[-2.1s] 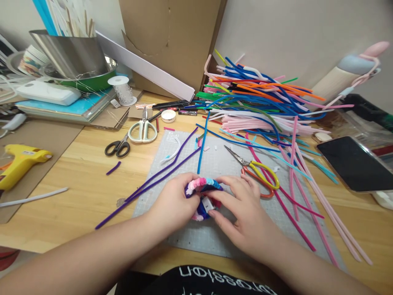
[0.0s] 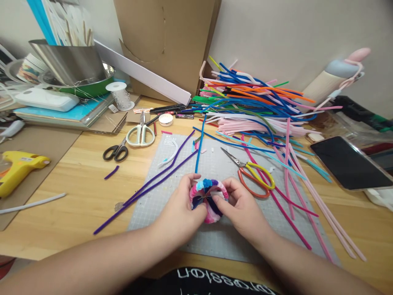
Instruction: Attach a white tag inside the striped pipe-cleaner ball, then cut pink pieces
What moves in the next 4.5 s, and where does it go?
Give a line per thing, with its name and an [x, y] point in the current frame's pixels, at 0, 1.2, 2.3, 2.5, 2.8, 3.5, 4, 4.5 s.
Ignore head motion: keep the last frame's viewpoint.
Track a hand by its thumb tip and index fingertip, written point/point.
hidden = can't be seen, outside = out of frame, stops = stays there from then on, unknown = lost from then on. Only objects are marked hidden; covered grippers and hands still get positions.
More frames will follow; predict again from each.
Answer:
striped pipe-cleaner ball with white tag: [208, 201] [209, 196] [216, 194] [214, 194] [213, 194] [215, 193] [218, 188] [210, 184]
left hand: [205, 202]/[202, 178] [204, 195]/[206, 174] [213, 193]/[212, 183] [212, 193]/[212, 182] [212, 193]/[212, 181] [214, 185]/[210, 168] [217, 180]/[217, 175] [209, 169]/[210, 173]
right hand: [212, 195]/[216, 193] [214, 193]/[219, 191] [217, 187]/[214, 178] [216, 187]/[214, 181] [216, 188]/[214, 182] [218, 184]/[217, 179] [223, 179]/[225, 173] [220, 190]/[217, 178]

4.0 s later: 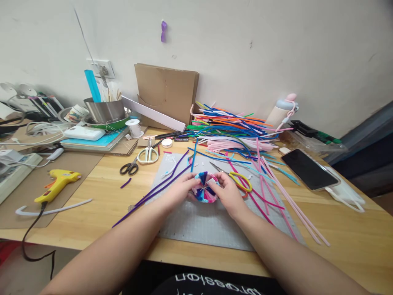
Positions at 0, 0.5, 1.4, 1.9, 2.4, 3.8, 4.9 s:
striped pipe-cleaner ball with white tag: [205, 188] [198, 184] [205, 174] [193, 171] [200, 182] [201, 181] [203, 184]
left hand: [202, 179]/[204, 179] [196, 173]/[199, 177] [198, 169]/[206, 164] [185, 163]/[198, 164] [196, 170]/[205, 168] [200, 182]/[201, 176] [199, 184]/[201, 180]
right hand: [207, 180]/[210, 178] [206, 188]/[204, 180] [207, 181]/[209, 178] [209, 178]/[212, 175] [202, 186]/[200, 184] [207, 183]/[205, 181] [207, 190]/[204, 188]

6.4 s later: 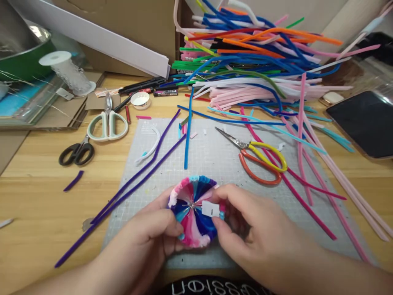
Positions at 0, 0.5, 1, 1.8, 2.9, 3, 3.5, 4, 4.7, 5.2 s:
striped pipe-cleaner ball with white tag: [196, 211] [195, 213] [194, 213] [193, 212] [192, 212] [192, 210] [202, 214] [214, 219] [211, 229] [209, 231]
left hand: [189, 230]/[206, 192] [187, 232]/[203, 191] [189, 232]/[205, 191] [186, 233]/[203, 194] [192, 226]/[202, 182] [192, 221]/[200, 181] [199, 222]/[196, 185] [227, 270]/[208, 209] [221, 274]/[216, 213] [210, 265]/[207, 208]
right hand: [220, 217]/[208, 207] [218, 216]/[207, 204] [218, 215]/[205, 204] [217, 213]/[205, 204] [216, 214]/[210, 198] [214, 208]/[213, 188] [206, 196]/[198, 189] [212, 188]/[200, 179] [205, 195]/[199, 193] [204, 202]/[197, 198]

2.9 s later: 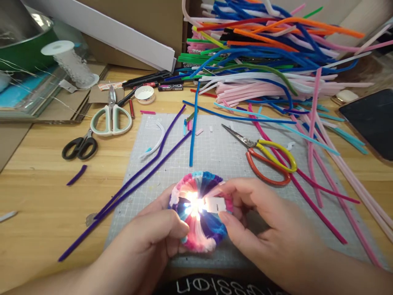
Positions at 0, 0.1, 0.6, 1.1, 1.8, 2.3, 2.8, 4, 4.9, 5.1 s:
striped pipe-cleaner ball with white tag: [200, 211] [199, 208] [210, 213] [223, 219] [219, 229] [216, 230] [215, 220] [220, 220] [222, 222] [219, 216]
left hand: [201, 226]/[210, 180] [202, 221]/[207, 179] [210, 223]/[203, 183] [238, 273]/[217, 208] [229, 276]/[224, 212] [216, 266]/[214, 207] [206, 245]/[213, 204] [216, 245]/[215, 187] [218, 254]/[217, 188] [215, 243]/[212, 182]
right hand: [224, 213]/[217, 197] [222, 207]/[220, 186] [214, 195]/[204, 187] [221, 186]/[206, 177] [213, 194]/[205, 191] [211, 201]/[203, 196] [214, 195]/[206, 188] [211, 209]/[212, 193] [212, 216]/[208, 196] [214, 211]/[208, 188]

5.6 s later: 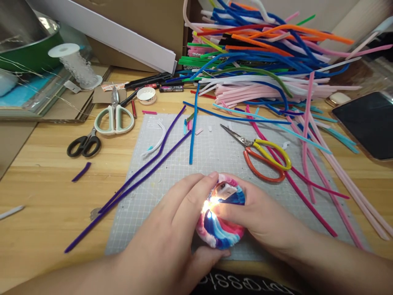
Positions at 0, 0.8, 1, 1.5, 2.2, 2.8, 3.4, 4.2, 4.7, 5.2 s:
striped pipe-cleaner ball with white tag: [220, 211] [220, 208] [213, 201] [214, 194] [234, 204] [222, 191] [230, 192] [217, 183] [222, 204] [224, 209]
left hand: [220, 246]/[218, 181] [216, 238]/[216, 178] [211, 225]/[207, 171] [207, 202]/[202, 169] [178, 160]/[202, 179] [136, 142]/[160, 151] [140, 143]/[163, 152] [226, 220]/[213, 151] [223, 235]/[217, 165] [228, 244]/[224, 168]
right hand: [213, 212]/[207, 189] [215, 205]/[209, 181] [215, 204]/[204, 179] [216, 191]/[212, 170] [246, 230]/[220, 159] [220, 217]/[201, 160] [229, 219]/[223, 161] [238, 162]/[203, 164] [219, 188]/[215, 168] [222, 188]/[214, 170]

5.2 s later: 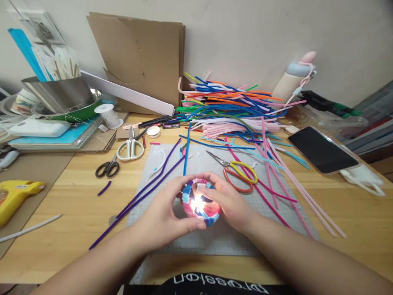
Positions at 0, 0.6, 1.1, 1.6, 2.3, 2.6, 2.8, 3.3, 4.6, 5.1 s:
striped pipe-cleaner ball with white tag: [201, 202] [194, 195] [194, 200] [194, 201] [194, 205] [192, 206] [189, 203] [197, 208] [199, 221] [198, 220]
left hand: [202, 223]/[200, 177] [198, 209]/[193, 175] [190, 198]/[198, 189] [194, 206]/[202, 189] [190, 195]/[188, 177] [193, 198]/[193, 189] [190, 194]/[188, 187] [192, 209]/[194, 186] [37, 194]/outside unknown
right hand: [199, 190]/[196, 180] [199, 187]/[196, 184] [195, 191]/[193, 184] [197, 191]/[194, 186] [194, 195]/[194, 188] [196, 199]/[194, 184] [199, 190]/[197, 181] [198, 197]/[192, 191] [206, 223]/[200, 220] [203, 221]/[200, 218]

